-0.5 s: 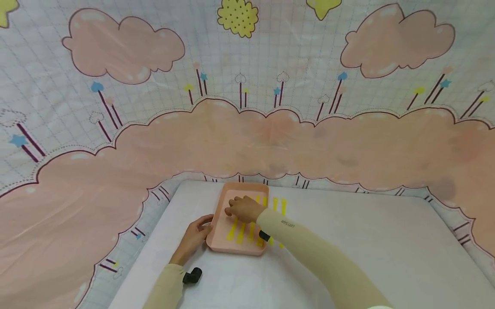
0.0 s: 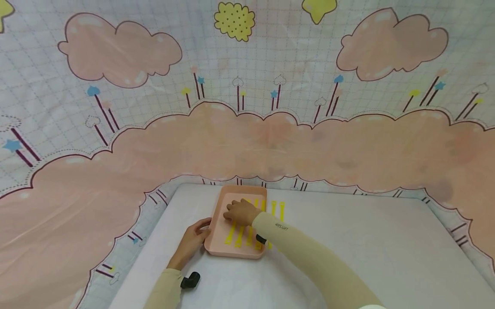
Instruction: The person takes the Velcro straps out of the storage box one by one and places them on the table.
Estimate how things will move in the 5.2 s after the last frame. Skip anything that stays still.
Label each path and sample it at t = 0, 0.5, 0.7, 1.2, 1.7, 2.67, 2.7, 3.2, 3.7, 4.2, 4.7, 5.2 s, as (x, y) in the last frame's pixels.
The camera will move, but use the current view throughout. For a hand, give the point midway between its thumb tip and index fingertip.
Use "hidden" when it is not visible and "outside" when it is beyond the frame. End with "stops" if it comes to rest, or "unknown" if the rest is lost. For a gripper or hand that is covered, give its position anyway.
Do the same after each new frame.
yellow Velcro strap: (233, 228) (229, 229) (229, 229) (228, 230) (228, 229) (225, 222) (225, 222) (222, 210) (233, 207) (241, 211) (251, 209) (263, 212)
right hand: (225, 219) (223, 221) (224, 221) (221, 221) (221, 221) (221, 212) (221, 212) (223, 205) (227, 201) (235, 201) (246, 201) (259, 203)

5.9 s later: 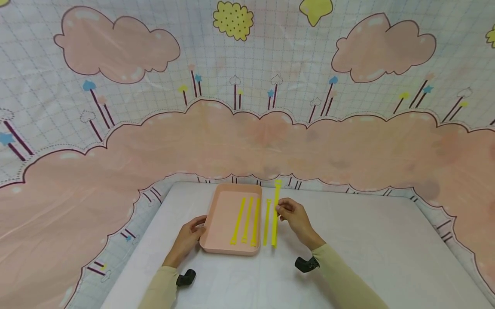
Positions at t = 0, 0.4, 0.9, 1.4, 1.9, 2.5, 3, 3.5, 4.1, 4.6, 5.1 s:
yellow Velcro strap: (275, 215) (283, 215) (292, 218) (296, 218) (295, 216) (293, 217) (295, 216) (294, 228) stops
right hand: (271, 206) (278, 210) (285, 214) (286, 215) (285, 217) (283, 219) (283, 218) (286, 217) (286, 222) (280, 220) (269, 215)

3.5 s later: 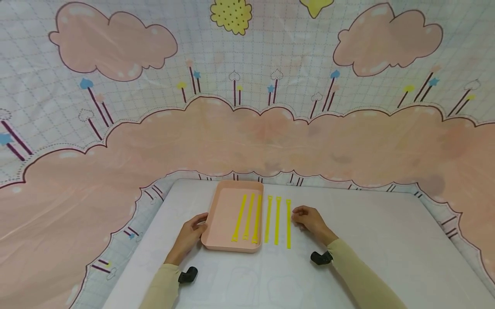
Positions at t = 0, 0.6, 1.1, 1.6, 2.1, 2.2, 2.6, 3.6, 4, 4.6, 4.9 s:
right hand: (287, 215) (287, 219) (282, 218) (270, 212) (258, 209) (255, 209) (247, 211) (233, 215) (231, 217) stops

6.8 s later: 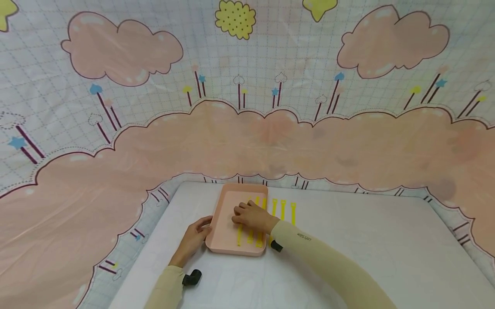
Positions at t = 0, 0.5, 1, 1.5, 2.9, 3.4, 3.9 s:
yellow Velcro strap: (241, 227) (234, 221) (235, 214) (238, 206) (262, 214) (272, 213) (284, 215)
right hand: (232, 223) (229, 217) (232, 210) (236, 206) (256, 206) (268, 206) (279, 208)

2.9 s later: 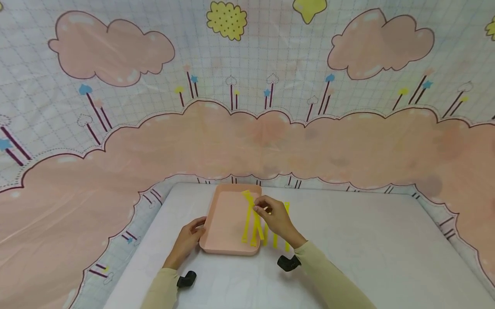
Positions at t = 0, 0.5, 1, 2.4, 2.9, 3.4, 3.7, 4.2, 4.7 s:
yellow Velcro strap: (255, 214) (265, 213) (276, 215) (299, 221) (300, 222) (301, 223) (300, 224) stops
right hand: (249, 206) (261, 206) (272, 208) (296, 214) (297, 217) stops

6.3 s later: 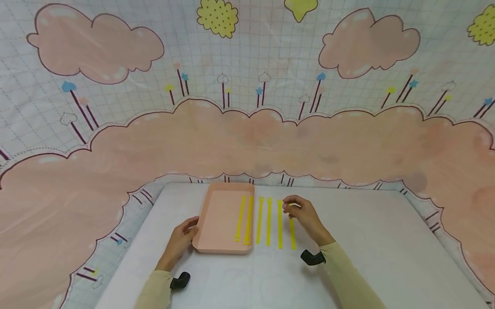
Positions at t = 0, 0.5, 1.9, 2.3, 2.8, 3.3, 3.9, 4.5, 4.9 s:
right hand: (278, 203) (269, 199) (236, 210) (232, 214) (231, 218) stops

